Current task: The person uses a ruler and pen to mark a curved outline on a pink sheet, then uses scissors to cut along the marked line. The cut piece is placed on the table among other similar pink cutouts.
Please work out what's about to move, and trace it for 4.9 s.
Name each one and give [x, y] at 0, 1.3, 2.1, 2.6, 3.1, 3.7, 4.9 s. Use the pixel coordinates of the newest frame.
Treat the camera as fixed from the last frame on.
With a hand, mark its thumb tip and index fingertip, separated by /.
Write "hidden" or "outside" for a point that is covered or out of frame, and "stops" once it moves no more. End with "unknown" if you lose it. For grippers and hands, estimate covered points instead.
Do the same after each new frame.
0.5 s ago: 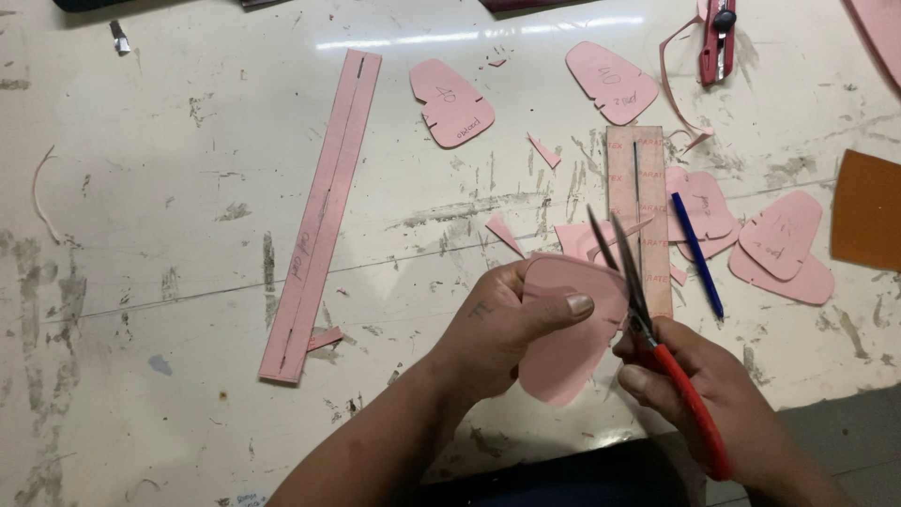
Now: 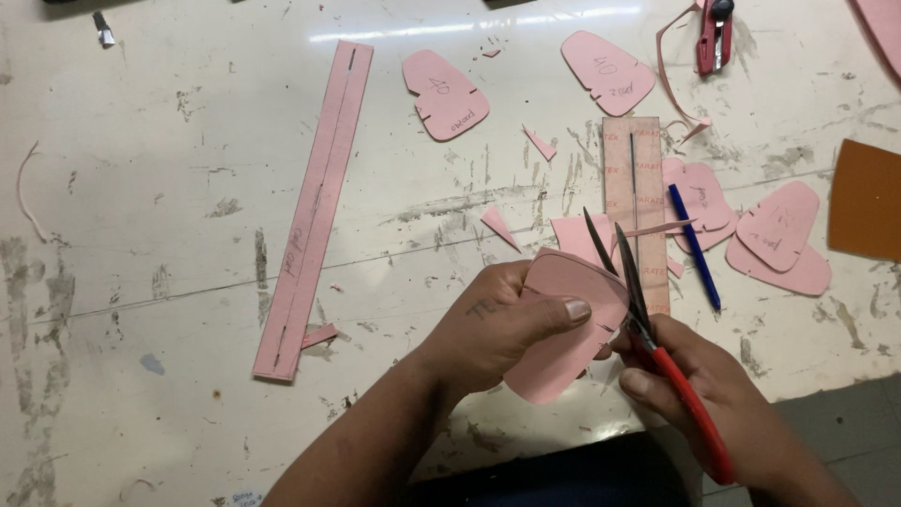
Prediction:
red-handled scissors: [642, 334] [664, 351] [634, 322] [597, 314] [600, 313] [601, 310] [613, 308]
rounded pink pattern piece: [566, 324] [562, 329] [559, 243] [517, 239] [517, 241] [517, 241] [533, 258]
thin pink trimmed strip: [645, 232] [671, 224] [683, 279] [649, 281] [653, 277] [657, 276] [686, 269]
left hand: [578, 307]/[598, 300] [580, 320]/[596, 311] [594, 312]/[565, 197] [529, 247]/[508, 195] [529, 249]/[510, 198] [526, 247]/[510, 195] [548, 266]/[536, 216]
right hand: [625, 373]/[617, 344] [648, 392]/[675, 384] [613, 346]/[607, 344] [571, 345]/[563, 329] [571, 344]/[569, 334] [572, 340]/[574, 349] [584, 335]/[581, 332]

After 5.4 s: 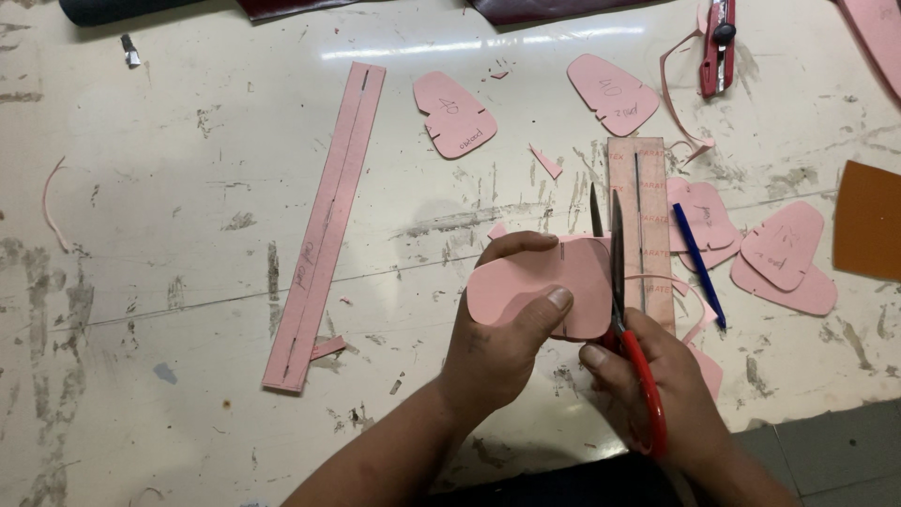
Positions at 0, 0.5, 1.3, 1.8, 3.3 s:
red-handled scissors: [622, 325] [625, 326] [622, 325] [626, 330] [641, 346]
thin pink trimmed strip: [694, 293] [704, 299] [708, 301] [708, 301] [715, 300]
left hand: [559, 295]/[553, 245] [558, 299]/[557, 247] [564, 280]/[576, 251] [563, 287]/[578, 261] [569, 310]/[569, 286]
right hand: [591, 350]/[585, 337] [600, 354]/[592, 337] [599, 357]/[588, 342] [601, 355]/[591, 324] [620, 375]/[617, 354]

